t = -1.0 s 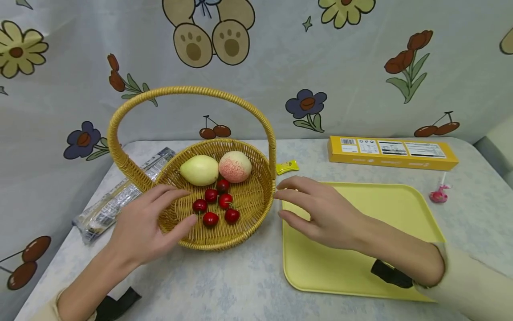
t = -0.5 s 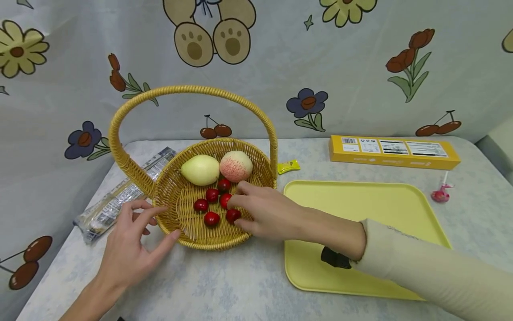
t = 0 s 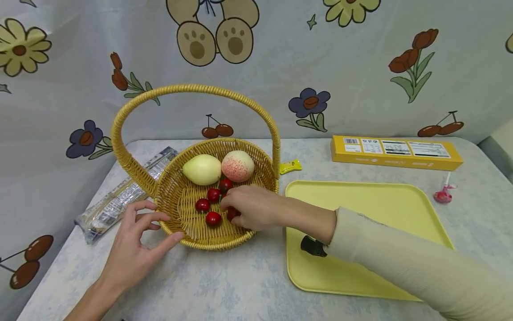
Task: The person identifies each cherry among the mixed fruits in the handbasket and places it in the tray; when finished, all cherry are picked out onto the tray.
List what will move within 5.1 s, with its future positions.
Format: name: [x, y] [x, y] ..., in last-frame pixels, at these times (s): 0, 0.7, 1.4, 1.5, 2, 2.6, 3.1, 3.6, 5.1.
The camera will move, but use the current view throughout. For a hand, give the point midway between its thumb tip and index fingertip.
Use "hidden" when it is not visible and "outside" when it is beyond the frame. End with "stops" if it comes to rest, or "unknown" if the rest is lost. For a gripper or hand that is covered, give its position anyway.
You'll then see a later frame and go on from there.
dark red cherry: [233, 214] [232, 213] [243, 212] [251, 211] [294, 211] [320, 223] [321, 225] stops
right hand: [231, 218] [231, 220] [239, 219] [247, 218] [294, 218] [319, 232] [321, 231] [323, 225] [227, 205]

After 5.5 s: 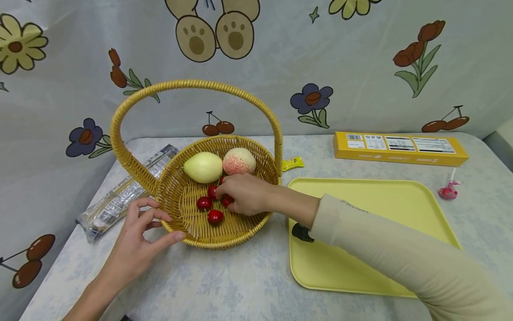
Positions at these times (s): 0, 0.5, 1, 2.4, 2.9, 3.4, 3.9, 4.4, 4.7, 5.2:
red cherry: [227, 201] [227, 201] [225, 203] [318, 212] [341, 217] [344, 227] [343, 228] [343, 222] [343, 225] [342, 227]
right hand: [226, 205] [227, 205] [223, 207] [318, 221] [340, 223] [339, 227] [338, 230] [341, 222] [340, 226] [340, 217]

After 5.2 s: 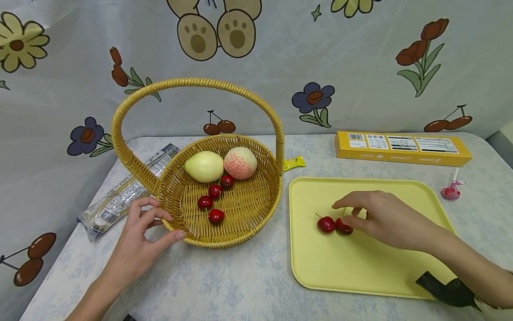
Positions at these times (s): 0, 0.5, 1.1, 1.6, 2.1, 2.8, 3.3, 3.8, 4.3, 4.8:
red cherry: [216, 216] [216, 216] [216, 216] [216, 216] [218, 216] [235, 212] [289, 209] [347, 216] [365, 229] [364, 230]
right hand: [342, 217] [299, 208] [222, 221] [216, 223] [214, 222] [230, 224] [286, 217] [345, 224] [362, 232] [361, 233]

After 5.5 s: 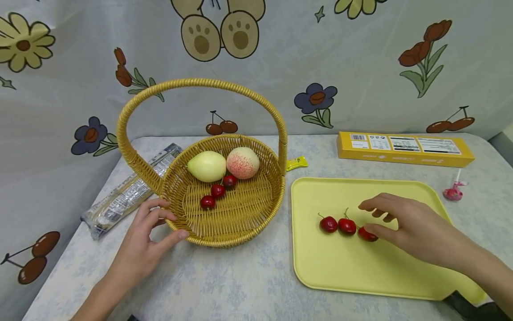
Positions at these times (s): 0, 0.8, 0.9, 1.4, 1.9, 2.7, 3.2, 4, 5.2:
dark red cherry: [218, 192] [218, 192] [218, 192] [218, 192] [216, 193] [220, 198] [231, 207] [281, 202] [384, 226]
right hand: [366, 223] [270, 205] [252, 201] [217, 196] [214, 200] [219, 205] [228, 215] [277, 208] [383, 232]

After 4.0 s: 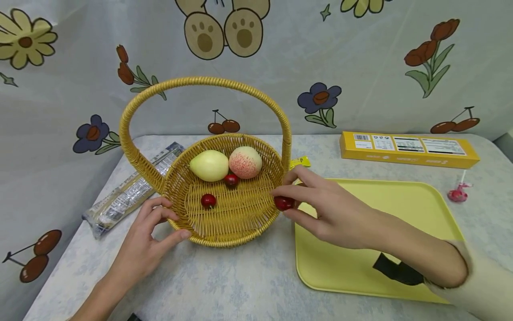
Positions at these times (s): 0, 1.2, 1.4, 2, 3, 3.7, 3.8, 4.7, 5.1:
dark red cherry: [285, 202] [389, 227] [389, 231] stops
dark red cherry: [231, 180] [231, 180] [231, 180] [231, 180] [231, 180] [231, 188] [234, 190] [234, 198] [250, 201]
right hand: [281, 208] [387, 233] [386, 236] [386, 232] [241, 198] [226, 193] [230, 197] [233, 205] [248, 209]

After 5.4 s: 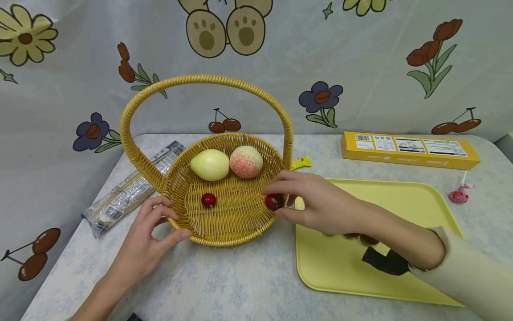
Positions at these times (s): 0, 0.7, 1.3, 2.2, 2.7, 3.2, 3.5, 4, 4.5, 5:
dark red cherry: [274, 201] [373, 214] [409, 228] [406, 228] [406, 228] [406, 228] [406, 228] [406, 228] [406, 228] hidden
dark red cherry: [208, 200] [208, 200] [208, 200] [208, 200] [208, 200] [208, 200] [208, 200] [211, 200] [213, 201] [238, 205]
right hand: [271, 206] [373, 222] [408, 234] [395, 223] [307, 213] [234, 207] [217, 202] [216, 208] [213, 207] [232, 213]

